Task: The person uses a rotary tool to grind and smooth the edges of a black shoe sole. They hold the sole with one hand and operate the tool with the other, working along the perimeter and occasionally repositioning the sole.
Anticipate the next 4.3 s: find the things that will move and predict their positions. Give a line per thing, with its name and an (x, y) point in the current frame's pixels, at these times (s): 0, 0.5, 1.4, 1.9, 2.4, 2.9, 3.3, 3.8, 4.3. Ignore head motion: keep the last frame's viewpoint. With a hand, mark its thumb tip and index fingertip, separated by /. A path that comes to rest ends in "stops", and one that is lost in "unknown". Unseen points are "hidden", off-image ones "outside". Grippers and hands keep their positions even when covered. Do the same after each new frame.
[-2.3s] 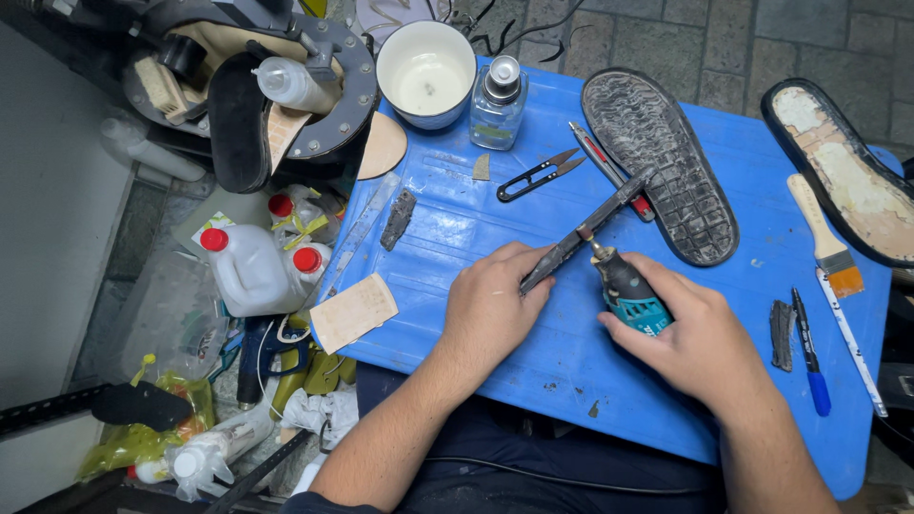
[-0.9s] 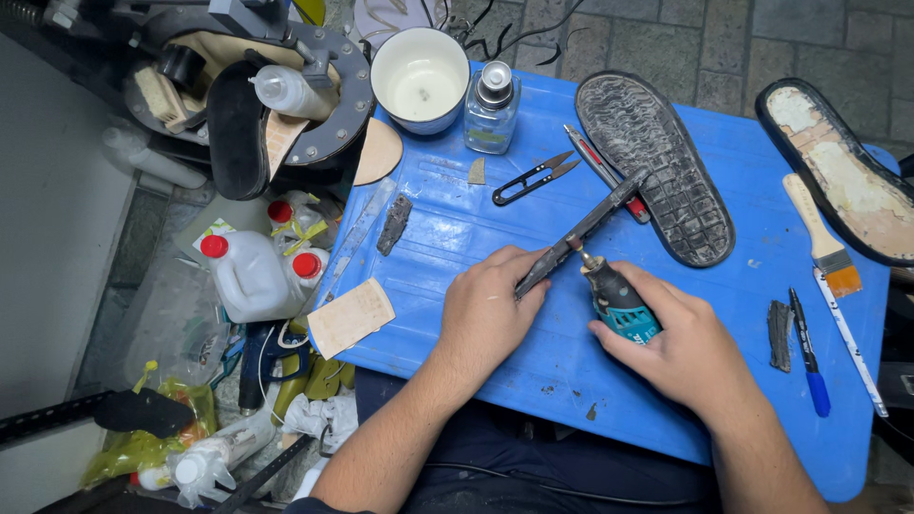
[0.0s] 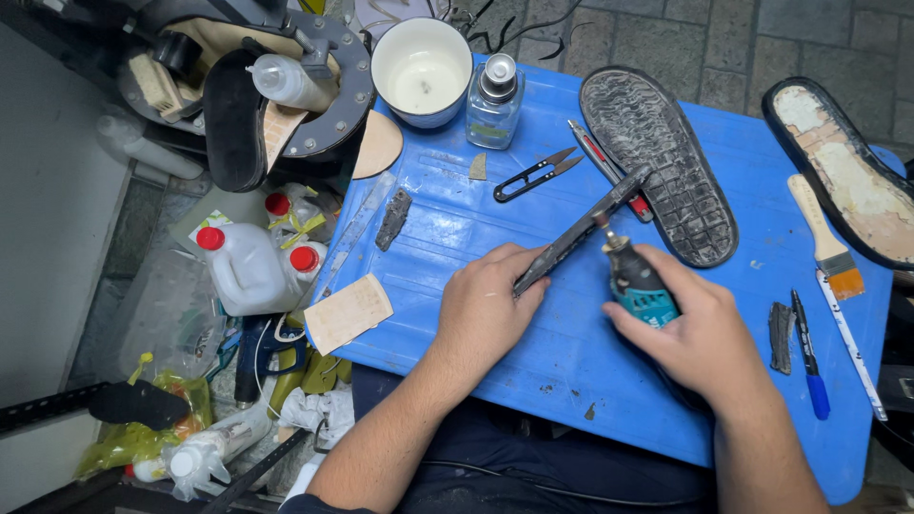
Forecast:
teal and black rotary tool: (644, 294) (646, 297) (610, 327) (613, 326) (612, 331) (616, 330) stops
right hand: (611, 315)/(637, 248) (616, 321)/(637, 254) (587, 350)/(600, 283) (589, 350)/(598, 285) (588, 354)/(600, 288) (595, 354)/(605, 290) stops

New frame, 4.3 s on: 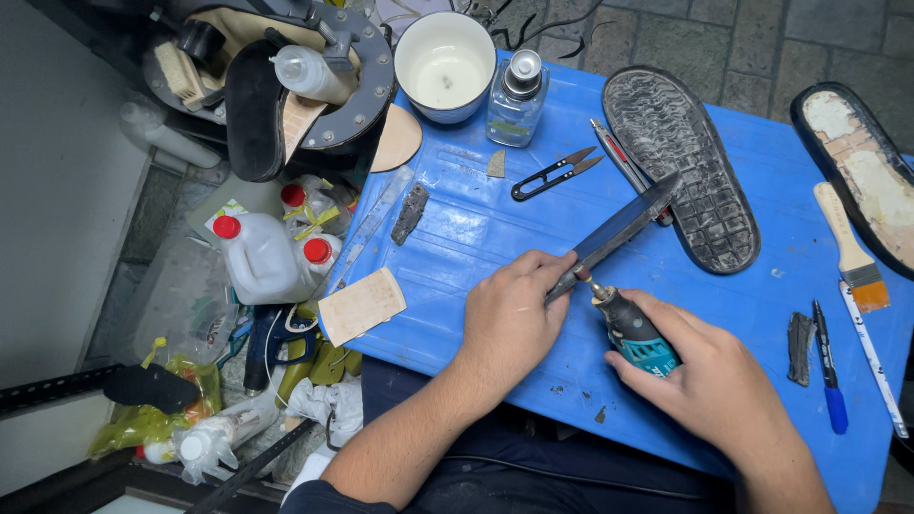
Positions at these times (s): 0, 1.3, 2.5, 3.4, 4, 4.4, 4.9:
smooth black shoe sole: (613, 234) (621, 224) (590, 232) stops
teal and black rotary tool: (638, 340) (695, 336) (709, 348) (656, 334) stops
left hand: (565, 292)/(574, 258) (589, 292)/(607, 216) (608, 214)/(613, 140) (616, 245)/(630, 162) (616, 244)/(621, 152) stops
right hand: (616, 360)/(628, 295) (703, 339)/(653, 270) (715, 353)/(651, 290) (626, 360)/(619, 288) stops

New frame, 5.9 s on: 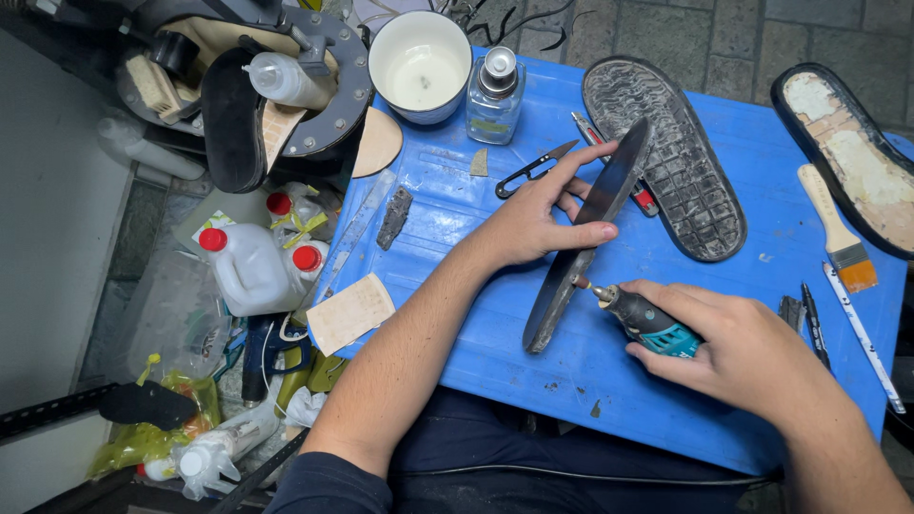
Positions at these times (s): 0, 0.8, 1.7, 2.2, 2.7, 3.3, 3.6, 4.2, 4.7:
teal and black rotary tool: (658, 328) (658, 322) (658, 319) (663, 313) (670, 318) (668, 316) (668, 317) (663, 319) (641, 340)
right hand: (629, 355)/(622, 289) (627, 350)/(622, 282) (627, 345)/(624, 278) (637, 341)/(635, 278) (638, 345)/(635, 279) (638, 343)/(634, 279) (636, 348)/(631, 277) (637, 346)/(634, 280) (612, 365)/(607, 299)

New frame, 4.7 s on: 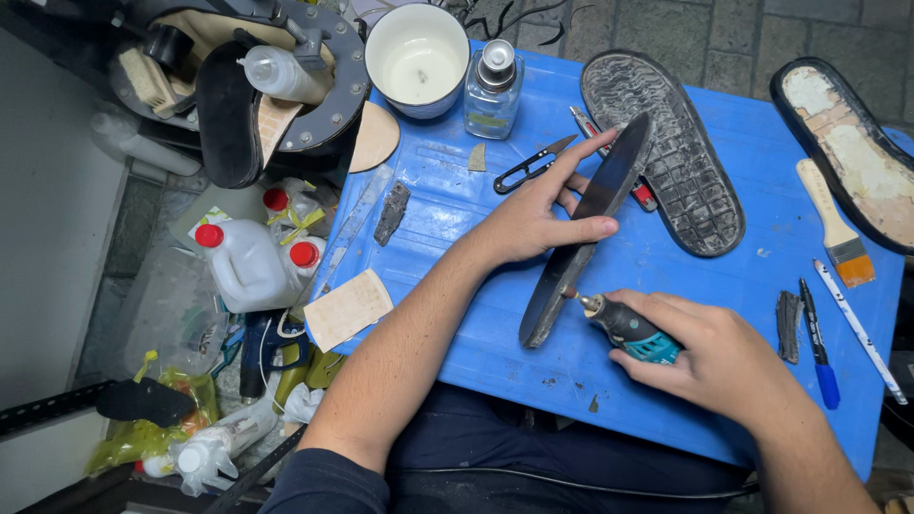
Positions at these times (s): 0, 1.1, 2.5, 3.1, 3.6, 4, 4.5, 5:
smooth black shoe sole: (586, 228) (585, 229) (582, 229) (581, 229) (581, 230) (583, 230) (585, 230) (573, 211)
teal and black rotary tool: (640, 337) (638, 335) (630, 348) (626, 357) (626, 358) (629, 355) (625, 365) (725, 331)
left hand: (613, 235)/(613, 133) (611, 232)/(610, 132) (610, 233)/(609, 130) (610, 232)/(611, 130) (610, 232)/(609, 129) (611, 232)/(610, 130) (614, 235)/(610, 129) (618, 222)/(539, 121)
right hand: (610, 363)/(605, 297) (610, 360)/(607, 295) (601, 373)/(595, 307) (599, 380)/(588, 316) (601, 381)/(587, 320) (604, 379)/(593, 320) (600, 389)/(589, 327) (725, 332)/(705, 290)

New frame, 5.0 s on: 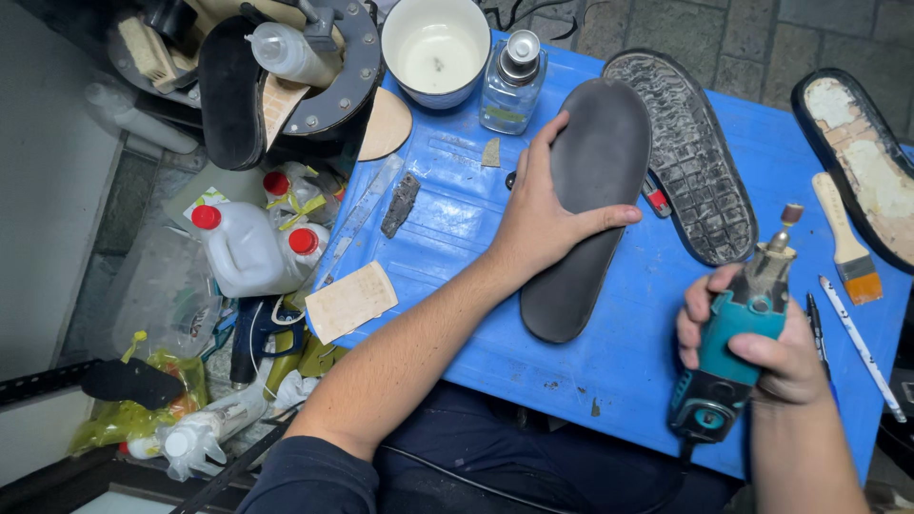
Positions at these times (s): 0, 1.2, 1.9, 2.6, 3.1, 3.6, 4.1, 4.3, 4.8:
smooth black shoe sole: (588, 208) (603, 205) (612, 190) (614, 197) stops
teal and black rotary tool: (737, 338) (671, 340) (687, 350) (629, 330) (619, 331) (615, 335) (623, 330) (608, 341) (611, 340)
left hand: (635, 222)/(559, 113) (626, 212)/(619, 143) (626, 200)/(639, 146) (630, 203)/(626, 177) stops
right hand: (737, 340)/(718, 295) (682, 345)/(645, 294) (659, 353)/(650, 296) (600, 348)/(613, 294) (595, 349)/(601, 293) (592, 353)/(598, 295) (595, 346)/(607, 293) (593, 359)/(594, 305) (595, 357)/(598, 302)

